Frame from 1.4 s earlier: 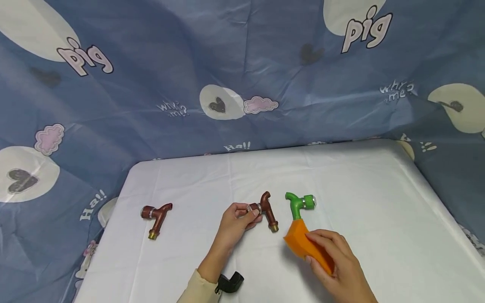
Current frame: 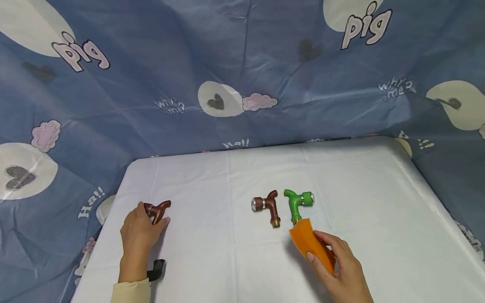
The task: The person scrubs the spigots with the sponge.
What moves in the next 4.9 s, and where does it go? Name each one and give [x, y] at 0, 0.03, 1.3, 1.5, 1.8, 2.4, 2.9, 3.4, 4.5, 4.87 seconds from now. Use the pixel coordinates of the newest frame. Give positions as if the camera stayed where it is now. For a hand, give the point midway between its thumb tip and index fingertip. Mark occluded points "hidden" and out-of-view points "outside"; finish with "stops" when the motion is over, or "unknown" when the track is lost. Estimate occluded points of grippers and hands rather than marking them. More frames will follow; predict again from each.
orange sponge: [311, 243] [311, 243] [253, 256] [248, 259] [254, 256] [280, 230] [266, 247] [258, 256] [263, 246] [260, 243]
long brown spigot: [158, 210] [158, 210] [248, 225] [251, 229] [254, 228] [250, 241] [245, 255] [254, 228] [248, 260] [245, 257]
left hand: [148, 211] [149, 212] [241, 232] [241, 237] [246, 236] stops
right hand: [305, 243] [305, 243] [251, 258] [247, 265] [252, 258] [276, 233] [263, 249] [259, 256] [260, 245] [257, 242]

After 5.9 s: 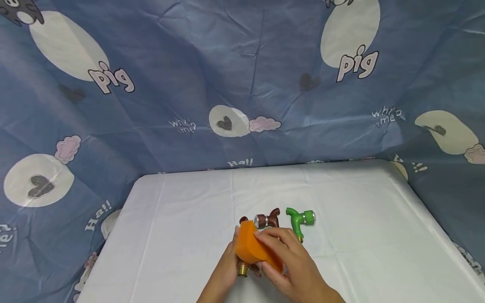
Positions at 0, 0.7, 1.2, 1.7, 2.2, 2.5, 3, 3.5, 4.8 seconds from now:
orange sponge: [255, 246] [266, 226] [248, 250] [255, 239] [260, 236] [238, 258] [252, 230] [268, 217] [257, 250]
long brown spigot: [246, 247] [242, 224] [243, 223] [236, 235] [238, 233] [242, 231] [237, 241] [244, 234] [239, 232]
right hand: [251, 247] [259, 227] [245, 251] [251, 244] [255, 240] [236, 258] [249, 234] [265, 221] [254, 254]

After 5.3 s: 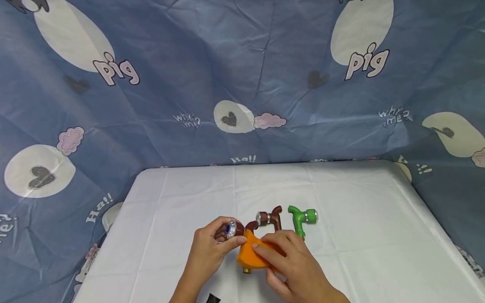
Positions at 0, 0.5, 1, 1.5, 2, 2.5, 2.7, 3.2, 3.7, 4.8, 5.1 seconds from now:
orange sponge: [255, 252] [250, 268] [278, 235] [269, 255] [278, 234] [274, 228] [279, 226] [285, 227] [277, 235] stops
long brown spigot: [244, 231] [246, 234] [243, 227] [241, 223] [247, 227] [247, 235] [250, 233] [248, 233] [246, 235] [248, 251] [252, 251]
left hand: [238, 231] [240, 230] [233, 223] [228, 220] [241, 230] [247, 234] [247, 234] [242, 234] [238, 231] [242, 240] [245, 240]
right hand: [254, 258] [250, 272] [271, 239] [262, 254] [274, 241] [271, 236] [276, 234] [282, 234] [274, 242] [271, 244] [268, 242]

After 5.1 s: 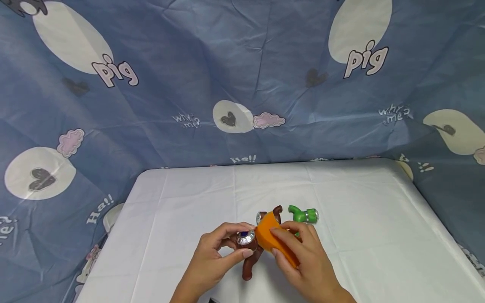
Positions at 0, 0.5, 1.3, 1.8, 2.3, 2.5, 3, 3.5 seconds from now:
orange sponge: [274, 237] [273, 232] [277, 233] [287, 226] [335, 235] [345, 243] [360, 252] [359, 253]
long brown spigot: [251, 251] [253, 247] [253, 246] [252, 244] [232, 227] [227, 229] [220, 241] [230, 240]
left hand: [244, 239] [247, 238] [243, 235] [239, 233] [219, 226] [213, 231] [206, 240] [214, 239]
right hand: [267, 241] [267, 239] [273, 239] [283, 233] [332, 236] [343, 244] [359, 253] [356, 258]

